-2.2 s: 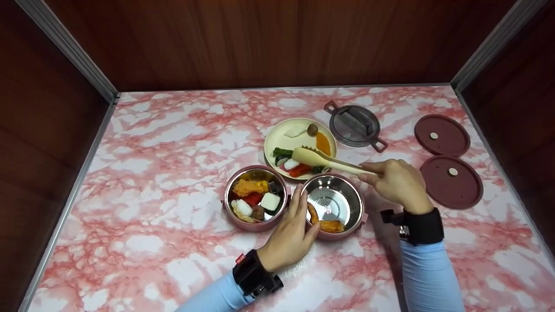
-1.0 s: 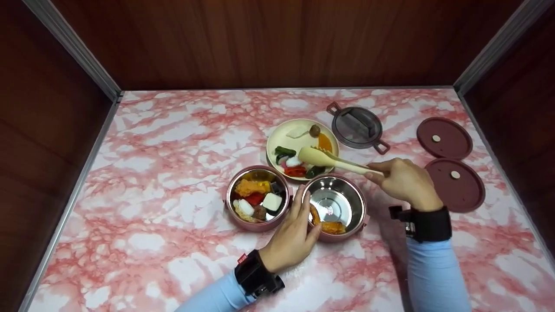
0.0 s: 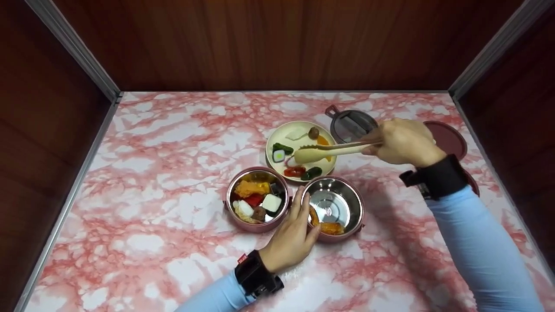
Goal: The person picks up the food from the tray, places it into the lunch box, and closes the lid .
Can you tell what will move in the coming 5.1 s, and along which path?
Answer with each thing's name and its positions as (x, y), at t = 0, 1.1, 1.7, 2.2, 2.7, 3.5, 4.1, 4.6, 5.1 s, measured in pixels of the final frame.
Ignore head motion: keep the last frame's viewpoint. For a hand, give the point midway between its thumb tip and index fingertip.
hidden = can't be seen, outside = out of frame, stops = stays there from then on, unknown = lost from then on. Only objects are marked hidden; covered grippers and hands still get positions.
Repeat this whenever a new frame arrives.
cream kitchen tongs: (334, 151) (395, 182) (369, 196) (367, 197) (363, 196) (376, 183) (355, 145) (341, 149) (343, 151)
white and pink sushi piece: (291, 162) (333, 187) (321, 211) stops
right hand: (364, 145) (437, 181) (401, 193) (401, 194) (396, 193) (412, 185) (382, 157) (367, 159) (370, 160)

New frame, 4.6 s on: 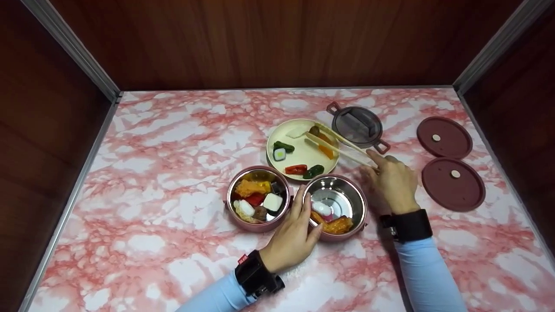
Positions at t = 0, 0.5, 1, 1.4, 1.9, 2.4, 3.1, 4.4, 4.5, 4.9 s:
cream kitchen tongs: (343, 146) (345, 149) (367, 158) (379, 179) (372, 194) (363, 195) (380, 174) (340, 161) (338, 159) (331, 159)
small brown meatball: (315, 131) (317, 135) (330, 146) (334, 168) (325, 190) (317, 195) stops
right hand: (369, 156) (373, 157) (398, 165) (419, 184) (409, 193) (395, 195) (420, 181) (370, 157) (367, 155) (358, 156)

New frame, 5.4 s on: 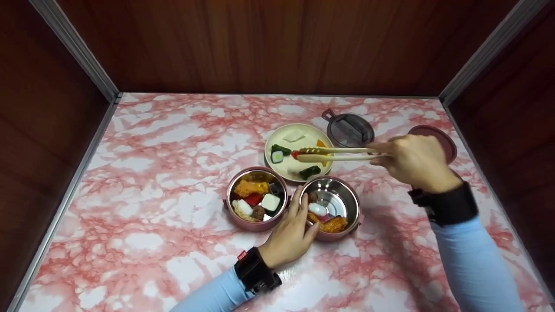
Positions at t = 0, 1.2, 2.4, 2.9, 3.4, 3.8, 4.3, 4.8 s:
cream kitchen tongs: (343, 154) (364, 200) (374, 174) (357, 167) (341, 158) (340, 155) (353, 146) (386, 186)
red food slice: (300, 155) (321, 190) stops
dark green vegetable piece: (310, 172) (310, 172) (310, 172) (310, 172) (310, 172) (306, 168) (312, 154) (333, 182)
right hand: (371, 152) (395, 202) (412, 182) (389, 168) (369, 150) (371, 149) (384, 141) (426, 187)

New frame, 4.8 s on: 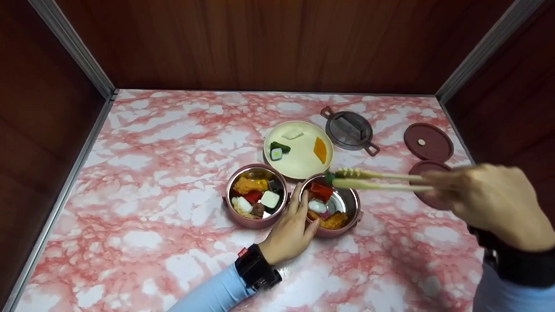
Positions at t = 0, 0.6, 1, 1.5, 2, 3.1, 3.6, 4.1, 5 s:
cream kitchen tongs: (386, 182) (375, 200) (376, 202) (373, 196) (368, 171) (306, 150) (305, 150) (309, 148) (310, 149)
dark green vegetable piece: (333, 179) (334, 199) (333, 202) stops
right hand: (426, 183) (410, 200) (405, 200) (407, 195) (406, 175) (331, 143) (331, 144) (333, 143) (337, 153)

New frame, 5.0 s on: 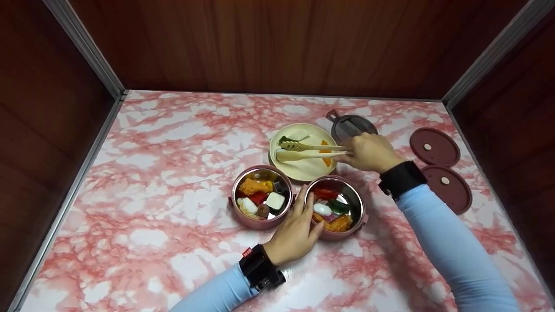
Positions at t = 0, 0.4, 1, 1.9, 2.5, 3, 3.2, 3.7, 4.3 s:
cream kitchen tongs: (316, 152) (318, 153) (373, 172) (388, 210) (387, 212) (388, 205) (392, 190) (379, 170) (359, 159)
seaweed sushi roll: (281, 153) (284, 154) (328, 162) (345, 194) (346, 197) stops
right hand: (343, 155) (348, 155) (403, 184) (421, 214) (422, 218) (423, 212) (426, 201) (408, 183) (384, 167)

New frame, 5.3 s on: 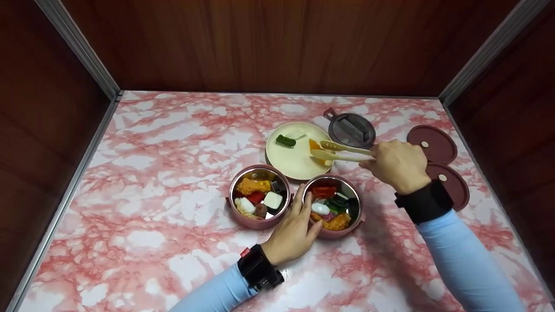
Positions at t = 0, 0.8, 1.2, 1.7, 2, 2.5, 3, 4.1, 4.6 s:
cream kitchen tongs: (347, 153) (344, 146) (349, 143) (380, 161) (393, 196) (386, 213) (386, 205) (361, 154) (328, 140)
orange pumpkin slice: (317, 152) (311, 150) (313, 145) (328, 153) (338, 185) (330, 207) stops
right hand: (373, 161) (373, 148) (377, 148) (411, 166) (429, 199) (419, 215) (418, 213) (386, 158) (352, 143)

